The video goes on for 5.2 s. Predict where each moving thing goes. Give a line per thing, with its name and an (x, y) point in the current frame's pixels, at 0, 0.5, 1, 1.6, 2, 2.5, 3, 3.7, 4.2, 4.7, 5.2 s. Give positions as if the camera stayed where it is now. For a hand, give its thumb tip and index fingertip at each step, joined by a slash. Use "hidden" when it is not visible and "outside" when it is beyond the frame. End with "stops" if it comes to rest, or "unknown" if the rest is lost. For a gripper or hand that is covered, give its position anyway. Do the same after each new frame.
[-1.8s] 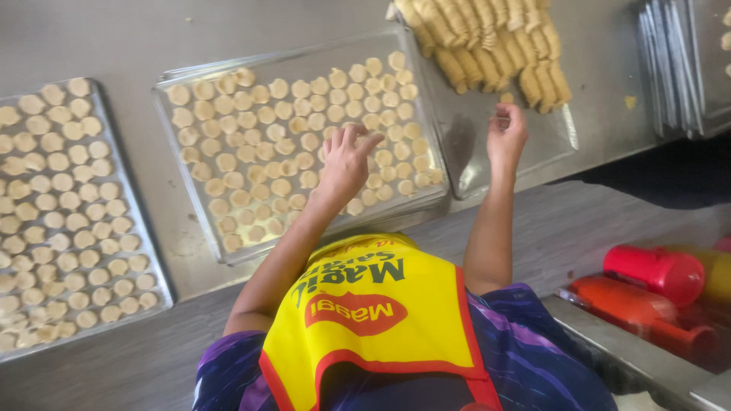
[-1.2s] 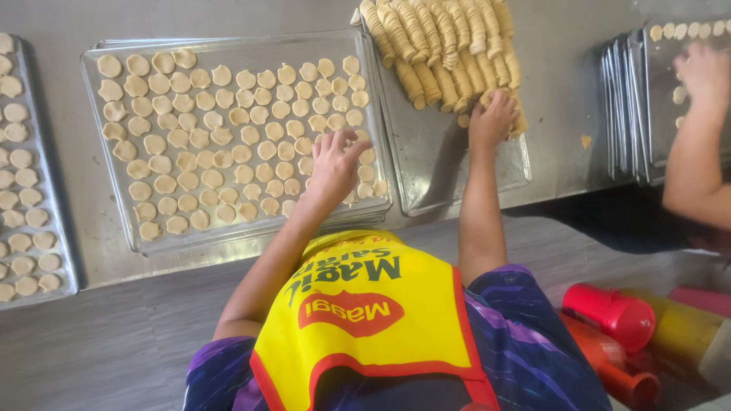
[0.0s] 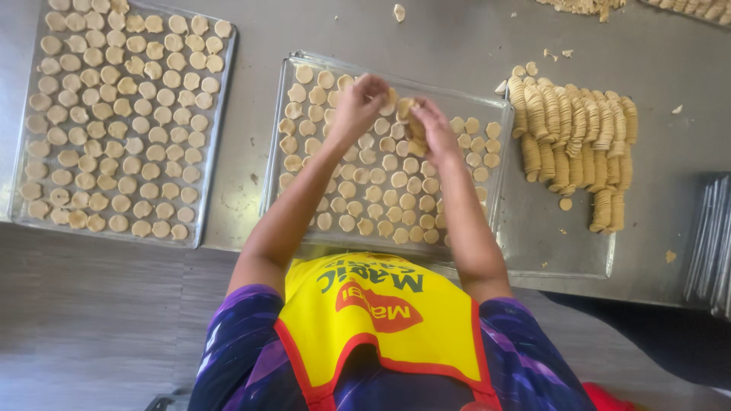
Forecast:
stack of sliced dough rounds: (416, 131) (433, 104) (442, 86) (454, 83) (441, 86) (434, 93) (449, 93) (445, 86) (457, 91) (453, 83) (469, 79)
left hand: (383, 95)/(385, 87) (385, 80)/(389, 77) (387, 86)/(392, 84) (377, 86)/(377, 81) (403, 88)/(405, 76) (398, 93)/(400, 89) (424, 95)/(425, 86) (415, 94)/(413, 96) (415, 88)/(409, 91) (410, 88)/(408, 88) (405, 76)/(403, 70)
right hand: (412, 109)/(406, 104) (423, 80)/(424, 75) (436, 86)/(439, 70) (457, 68)/(453, 74) (431, 87)/(437, 77) (429, 91)/(429, 87) (433, 90)/(435, 90) (437, 86)/(441, 79) (452, 83)/(457, 79) (439, 91)/(449, 79) (462, 85)/(463, 77)

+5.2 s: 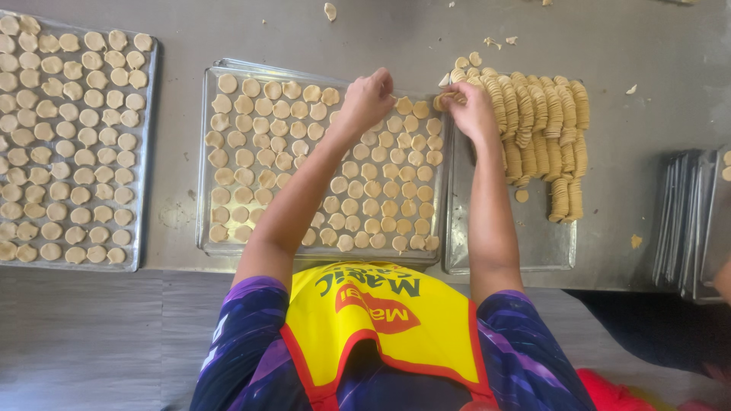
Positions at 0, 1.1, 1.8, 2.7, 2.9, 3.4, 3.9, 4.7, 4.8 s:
metal baking tray of dough rounds: (323, 162) (323, 162) (323, 162) (338, 184) (346, 194) (344, 188) (250, 161) (184, 113) (168, 166)
stack of sliced dough rounds: (451, 99) (416, 108) (444, 176) (480, 234) (489, 247) stops
left hand: (388, 95)/(385, 89) (361, 85)/(366, 74) (400, 134)/(404, 120) (241, 180)/(240, 167) (218, 198)/(215, 187) (236, 181)/(235, 178) (181, 234)/(184, 228) (220, 202)/(197, 208) (207, 209)/(174, 212)
right hand: (444, 100)/(445, 92) (404, 106)/(404, 101) (443, 146)/(437, 142) (474, 200)/(482, 190) (457, 205)/(457, 196) (459, 191)/(462, 190) (383, 103)/(381, 97) (286, 14)/(274, 0) (317, 35)/(306, 21)

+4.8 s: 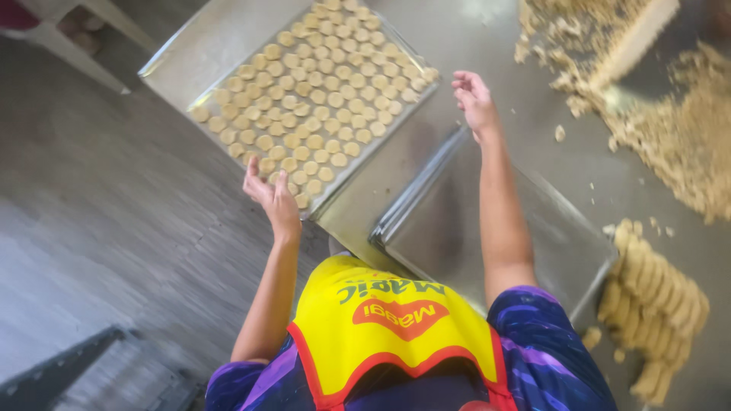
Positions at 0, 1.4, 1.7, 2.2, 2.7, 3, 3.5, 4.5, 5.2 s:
stack of sliced dough rounds: (591, 339) (544, 319) (578, 345) (559, 389) (521, 289) (417, 239) (399, 246) (399, 257) (423, 271)
single dough round: (619, 355) (619, 355) (619, 355) (655, 381) (581, 326) (414, 257) (399, 253) (362, 245) (362, 245)
left hand: (285, 174)/(256, 159) (505, 307)/(524, 306) (526, 300)/(534, 303) (544, 325)/(551, 322) (463, 246)/(461, 239) (368, 220)/(368, 213) (367, 239)/(376, 229) (361, 242)/(365, 242) (395, 255)/(396, 250)
right hand: (459, 92)/(457, 77) (507, 308)/(527, 297) (545, 329)/(556, 317) (550, 376)/(547, 366) (492, 272)/(498, 264) (391, 230)/(395, 221) (383, 240)/(388, 231) (389, 252)/(392, 243) (413, 267)/(418, 257)

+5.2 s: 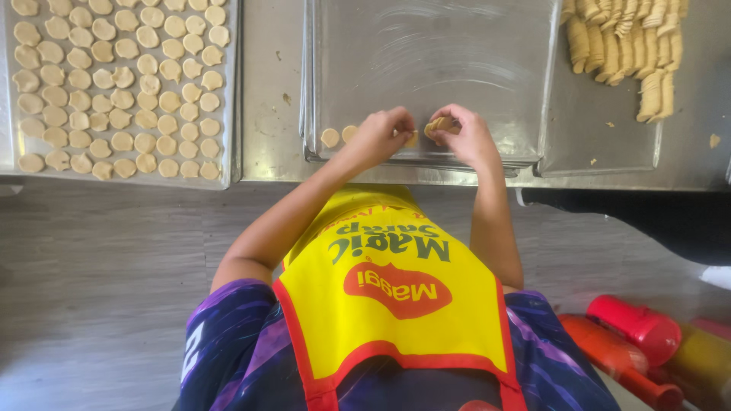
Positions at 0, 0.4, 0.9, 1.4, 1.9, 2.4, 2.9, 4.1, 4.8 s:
stack of sliced dough rounds: (440, 127) (440, 131) (434, 134) (452, 131) (442, 145) (443, 145) hidden hidden hidden
stack of sliced dough rounds: (650, 97) (650, 97) (650, 97) (650, 97) (650, 97) (650, 97) (650, 97) (512, 108) (448, 145)
left hand: (408, 133)/(407, 127) (389, 137)/(404, 120) (390, 139)/(402, 129) (402, 144)/(409, 139) (406, 149)/(409, 144) (428, 153)/(430, 142) (427, 149)/(431, 146) (469, 105)/(478, 89) (438, 127)/(447, 120)
right hand: (433, 133)/(433, 119) (439, 136)/(437, 125) (433, 141)/(429, 129) (448, 128)/(446, 123) (441, 149)/(443, 141) (448, 149)/(447, 140) (542, 108)/(555, 95) (529, 97)/(522, 85) (452, 118)/(434, 121)

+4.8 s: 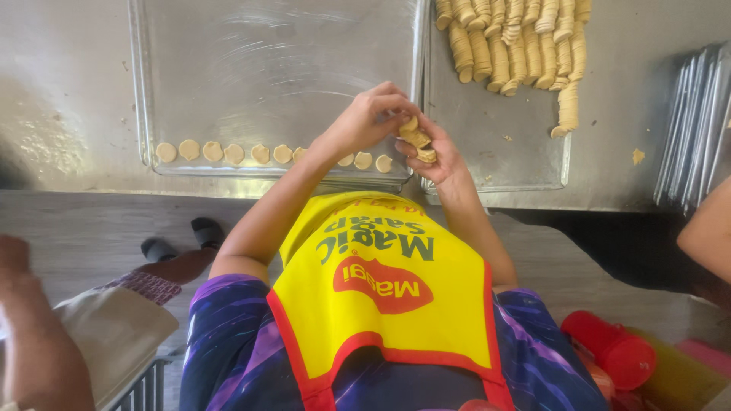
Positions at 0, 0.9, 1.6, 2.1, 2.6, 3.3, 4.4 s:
stack of sliced dough rounds: (417, 139) (445, 127) (279, 106) (210, 82) (256, 90) (306, 108) (357, 118)
left hand: (406, 119)/(414, 113) (403, 154)/(406, 143) (293, 104)/(288, 99) (247, 112)/(246, 98) (285, 111)/(282, 98) (306, 125)/(313, 104) (332, 129)/(346, 130)
right hand: (422, 114)/(405, 116) (454, 105)/(443, 106) (325, 94)/(318, 92) (282, 108)/(281, 87) (315, 110)/(319, 100) (346, 119)/(351, 109) (376, 124)/(386, 120)

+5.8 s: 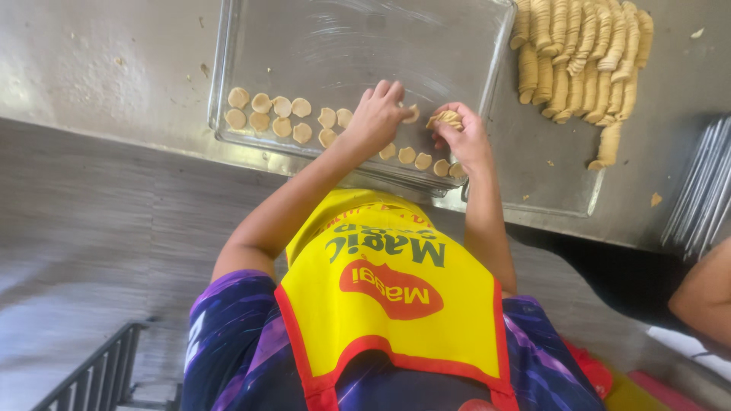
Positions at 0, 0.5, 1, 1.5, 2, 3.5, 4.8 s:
stack of sliced dough rounds: (445, 120) (439, 122) (450, 127) (450, 125) (464, 102) (314, 75) (348, 105)
left hand: (393, 120)/(413, 114) (390, 128)/(406, 118) (400, 128)/(404, 123) (413, 133)/(428, 127) (422, 125)/(431, 116) (280, 78)/(281, 76) (322, 104)/(330, 99)
right hand: (434, 121)/(434, 112) (421, 127)/(428, 116) (436, 131)/(443, 114) (441, 127)/(445, 115) (456, 98)/(462, 95) (307, 73)/(302, 62) (346, 109)/(343, 95)

